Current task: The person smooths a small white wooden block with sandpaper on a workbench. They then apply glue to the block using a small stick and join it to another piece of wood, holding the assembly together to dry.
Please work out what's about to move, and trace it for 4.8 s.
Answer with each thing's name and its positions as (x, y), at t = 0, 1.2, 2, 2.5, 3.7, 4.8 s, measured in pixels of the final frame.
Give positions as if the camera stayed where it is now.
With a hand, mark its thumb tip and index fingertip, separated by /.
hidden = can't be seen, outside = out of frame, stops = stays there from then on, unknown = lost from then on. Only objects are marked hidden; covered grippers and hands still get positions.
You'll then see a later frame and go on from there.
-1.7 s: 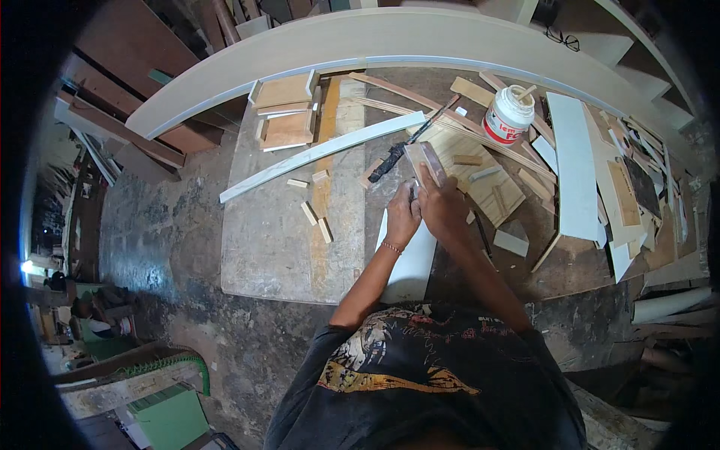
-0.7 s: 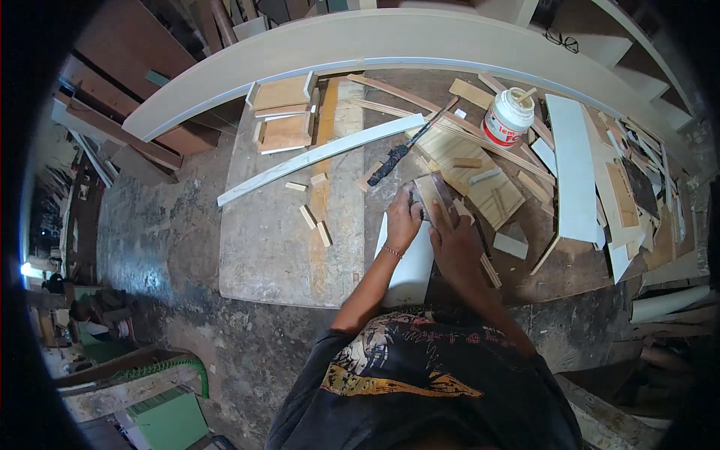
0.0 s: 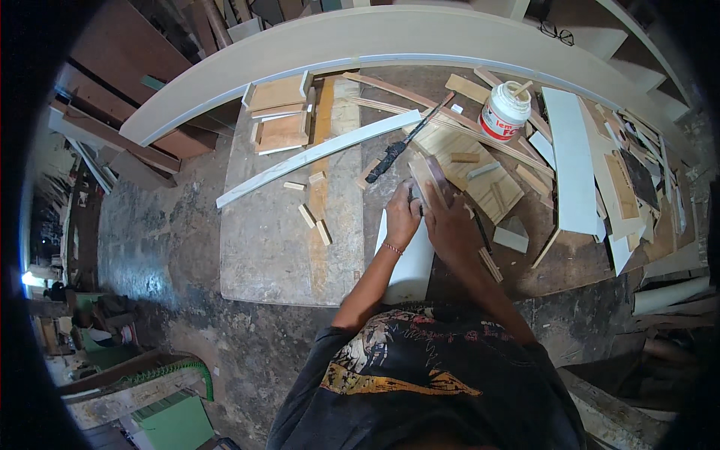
left hand: (414, 201)/(413, 184) (415, 200)/(412, 182) (415, 201)/(413, 185) (415, 200)/(411, 185) (421, 193)/(417, 187) (413, 199)/(406, 202)

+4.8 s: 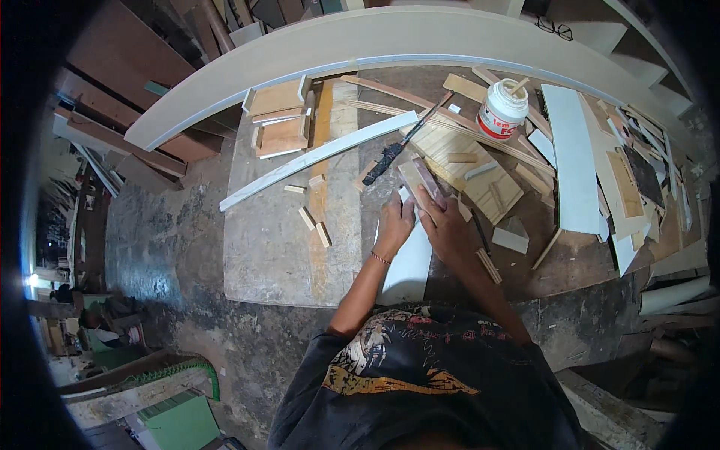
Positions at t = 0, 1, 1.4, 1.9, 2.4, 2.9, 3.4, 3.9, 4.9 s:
wooden sanding block wrapped in sandpaper: (421, 181) (426, 178) (430, 189) (435, 193) (433, 191) (427, 179) (425, 165) (427, 164) (431, 179)
small white wooden block: (405, 196) (420, 190) (414, 192) hidden hidden hidden hidden hidden hidden
left hand: (411, 200)/(404, 203) (423, 199)/(417, 182) (418, 201)/(415, 184) (420, 202)/(417, 184) stops
right hand: (422, 217)/(423, 191) (432, 199)/(431, 174) (431, 211)/(434, 185) (432, 215)/(438, 187) (432, 218)/(438, 187) (426, 207)/(429, 178) (425, 190)/(426, 162) (425, 188)/(429, 160) (431, 205)/(434, 176)

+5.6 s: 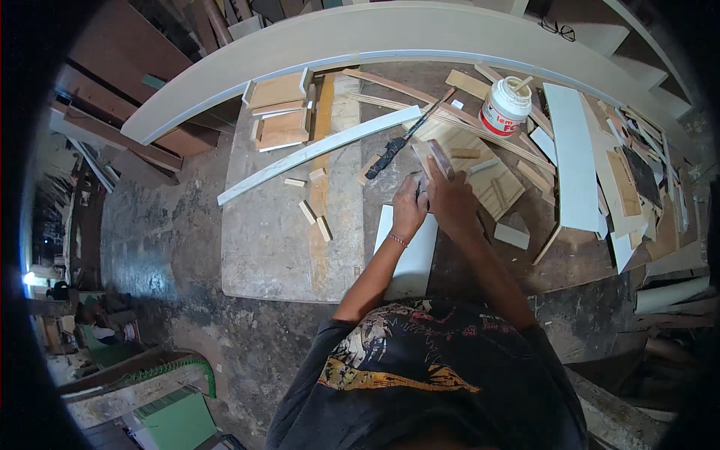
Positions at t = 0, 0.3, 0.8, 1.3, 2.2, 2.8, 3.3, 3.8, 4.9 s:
wooden sanding block wrapped in sandpaper: (433, 161) (434, 184) (432, 160) (444, 195) (435, 179) (429, 191) (432, 183) (431, 181) (427, 193)
small white wooden block: hidden hidden hidden (418, 180) (415, 187) (407, 189) (413, 189) (412, 188) (403, 188)
left hand: (424, 194)/(423, 178) (423, 195)/(423, 180) (424, 194)/(422, 178) (421, 194)/(415, 180) (417, 198)/(414, 181) (408, 198)/(405, 180) (412, 200)/(409, 183) (413, 202)/(410, 182) (408, 197)/(403, 181)
right hand: (430, 186)/(433, 158) (436, 212)/(436, 182) (430, 181)/(431, 157) (450, 215)/(451, 190) (433, 204)/(436, 177) (430, 217)/(433, 188) (430, 210)/(434, 181) (429, 208)/(432, 179) (427, 220)/(430, 191)

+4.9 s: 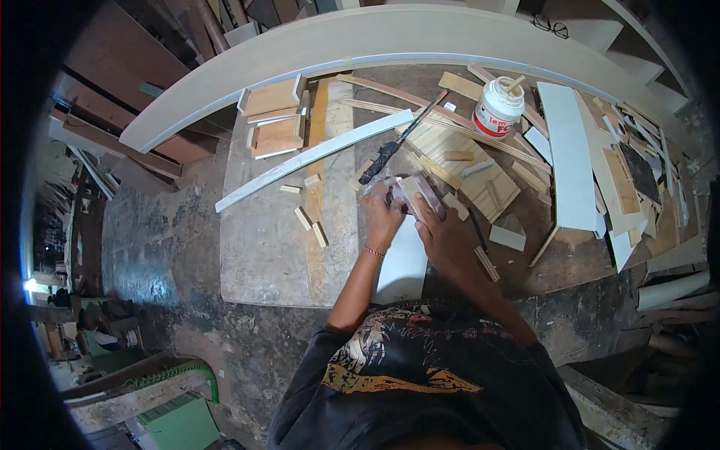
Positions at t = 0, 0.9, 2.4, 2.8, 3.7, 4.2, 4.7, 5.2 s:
wooden sanding block wrapped in sandpaper: (420, 197) (423, 199) (423, 186) (426, 189) (426, 176) (420, 180) (424, 177) (437, 175)
left hand: (402, 201)/(397, 185) (403, 204)/(397, 186) (404, 201)/(402, 184) (407, 200)/(404, 185) (415, 200)/(410, 183) (412, 202)/(409, 186) stops
right hand: (421, 224)/(422, 195) (424, 226)/(425, 196) (425, 217)/(427, 188) (427, 219)/(428, 190) (434, 200)/(438, 173) (425, 208)/(423, 180) (428, 206)/(427, 178) (446, 201)/(447, 176)

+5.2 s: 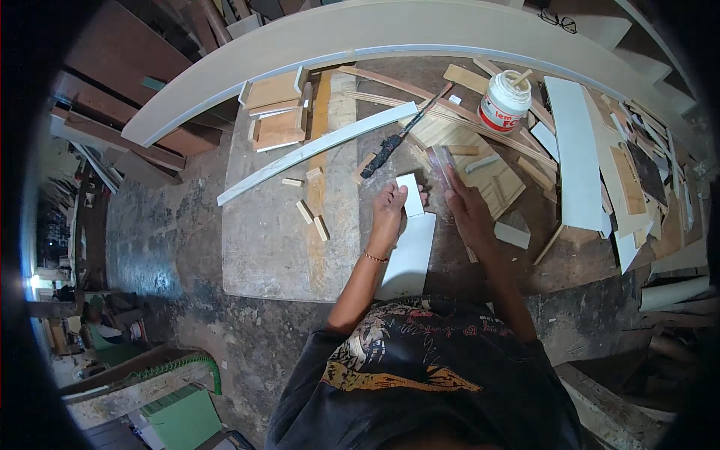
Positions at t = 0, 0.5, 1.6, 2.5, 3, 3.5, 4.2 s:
wooden sanding block wrapped in sandpaper: (441, 170) (425, 174) (420, 181) (429, 173) (435, 169) (417, 174) (415, 168)
right hand: (450, 197)/(451, 171) (433, 196)/(431, 171) (433, 200)/(429, 180) (429, 203)/(432, 176) (430, 203)/(436, 173) (424, 206)/(425, 176) (417, 200)/(417, 173)

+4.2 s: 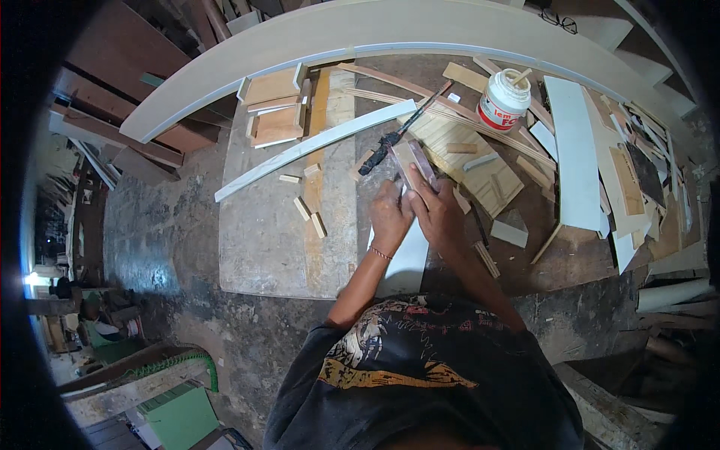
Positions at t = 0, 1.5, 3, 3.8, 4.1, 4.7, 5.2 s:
wooden sanding block wrapped in sandpaper: (413, 165) (437, 161) (431, 173) (442, 142) (446, 130) (427, 115) (419, 143)
small white wooden block: (404, 190) (415, 185) (406, 185) (413, 123) (415, 101) (407, 112) (400, 157)
left hand: (406, 195)/(402, 189) (409, 193)/(410, 187) (405, 188)/(403, 186) (419, 123)/(409, 116) (411, 109)/(402, 103) (409, 125)/(397, 118) (403, 160)/(395, 160)
right hand: (415, 198)/(416, 170) (434, 186)/(436, 160) (431, 198)/(432, 172) (461, 146)/(471, 118) (447, 148)/(455, 128) (429, 134)/(433, 110) (421, 170)/(425, 142)

